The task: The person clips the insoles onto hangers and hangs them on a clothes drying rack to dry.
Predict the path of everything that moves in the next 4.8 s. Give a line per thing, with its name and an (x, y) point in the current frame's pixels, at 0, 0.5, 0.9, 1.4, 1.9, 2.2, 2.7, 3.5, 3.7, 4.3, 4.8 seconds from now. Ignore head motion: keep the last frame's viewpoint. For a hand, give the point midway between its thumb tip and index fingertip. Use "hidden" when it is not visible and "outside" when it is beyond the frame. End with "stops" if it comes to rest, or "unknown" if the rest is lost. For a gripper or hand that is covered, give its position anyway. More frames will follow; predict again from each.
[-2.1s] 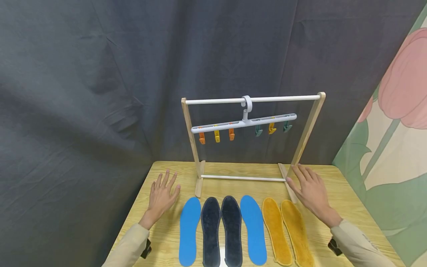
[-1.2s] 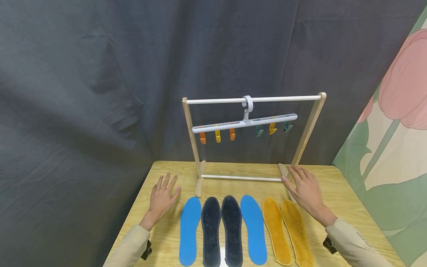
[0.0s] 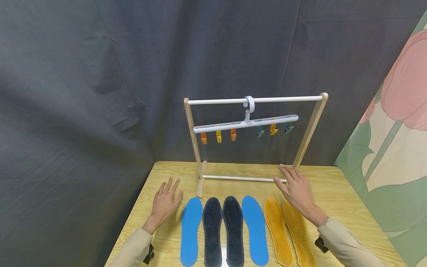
left hand: (185, 186) (185, 187) (185, 189) (186, 190) (185, 192) (186, 193) (187, 195) (187, 196) (187, 197) (186, 199) (186, 201)
right hand: (282, 173) (278, 174) (275, 174) (272, 174) (267, 173) (264, 172) (262, 172) (250, 167) (248, 166) (242, 165) (236, 163)

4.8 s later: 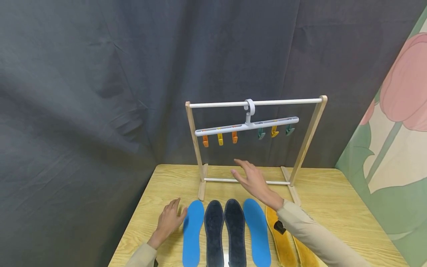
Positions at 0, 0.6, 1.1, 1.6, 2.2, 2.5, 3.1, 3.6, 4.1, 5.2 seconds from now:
left hand: (188, 203) (189, 206) (188, 209) (188, 212) (191, 214) (191, 216) (192, 219) stops
right hand: (238, 165) (231, 163) (226, 160) (221, 155) (215, 149) (212, 148) (209, 149) (210, 149) (211, 150) (213, 146)

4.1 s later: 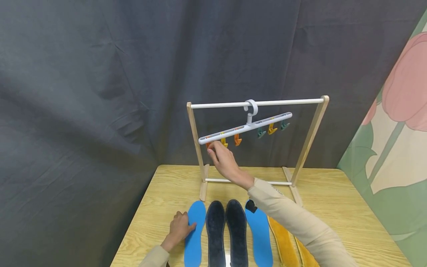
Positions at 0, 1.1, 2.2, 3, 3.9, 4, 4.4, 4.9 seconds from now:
blue insole: (193, 234) (193, 234) (192, 232) (192, 230) (193, 225) (193, 225) (195, 220) (197, 215)
left hand: (196, 220) (196, 219) (192, 215) (192, 210) (193, 207) (193, 206) (194, 203) (195, 199)

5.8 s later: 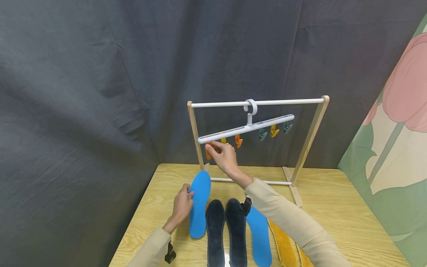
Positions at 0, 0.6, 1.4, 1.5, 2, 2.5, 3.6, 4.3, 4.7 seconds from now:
blue insole: (199, 204) (201, 198) (203, 192) (204, 192) (205, 189) (205, 189) (207, 186) stops
left hand: (198, 190) (198, 184) (201, 180) (201, 179) (201, 177) (201, 177) (203, 174) stops

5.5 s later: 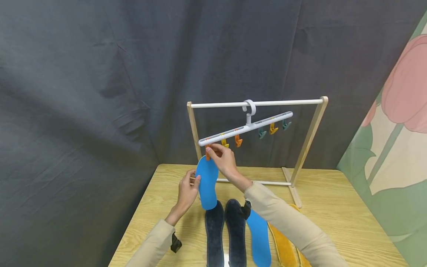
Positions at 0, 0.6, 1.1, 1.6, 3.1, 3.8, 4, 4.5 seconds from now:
blue insole: (207, 182) (209, 181) (212, 176) (215, 175) (214, 172) stops
left hand: (204, 174) (203, 176) (202, 181) (204, 188) (208, 199) (209, 204) (208, 206) (208, 209)
right hand: (213, 148) (214, 148) (215, 150) (217, 151) (224, 153) (233, 151) (232, 147) (228, 145)

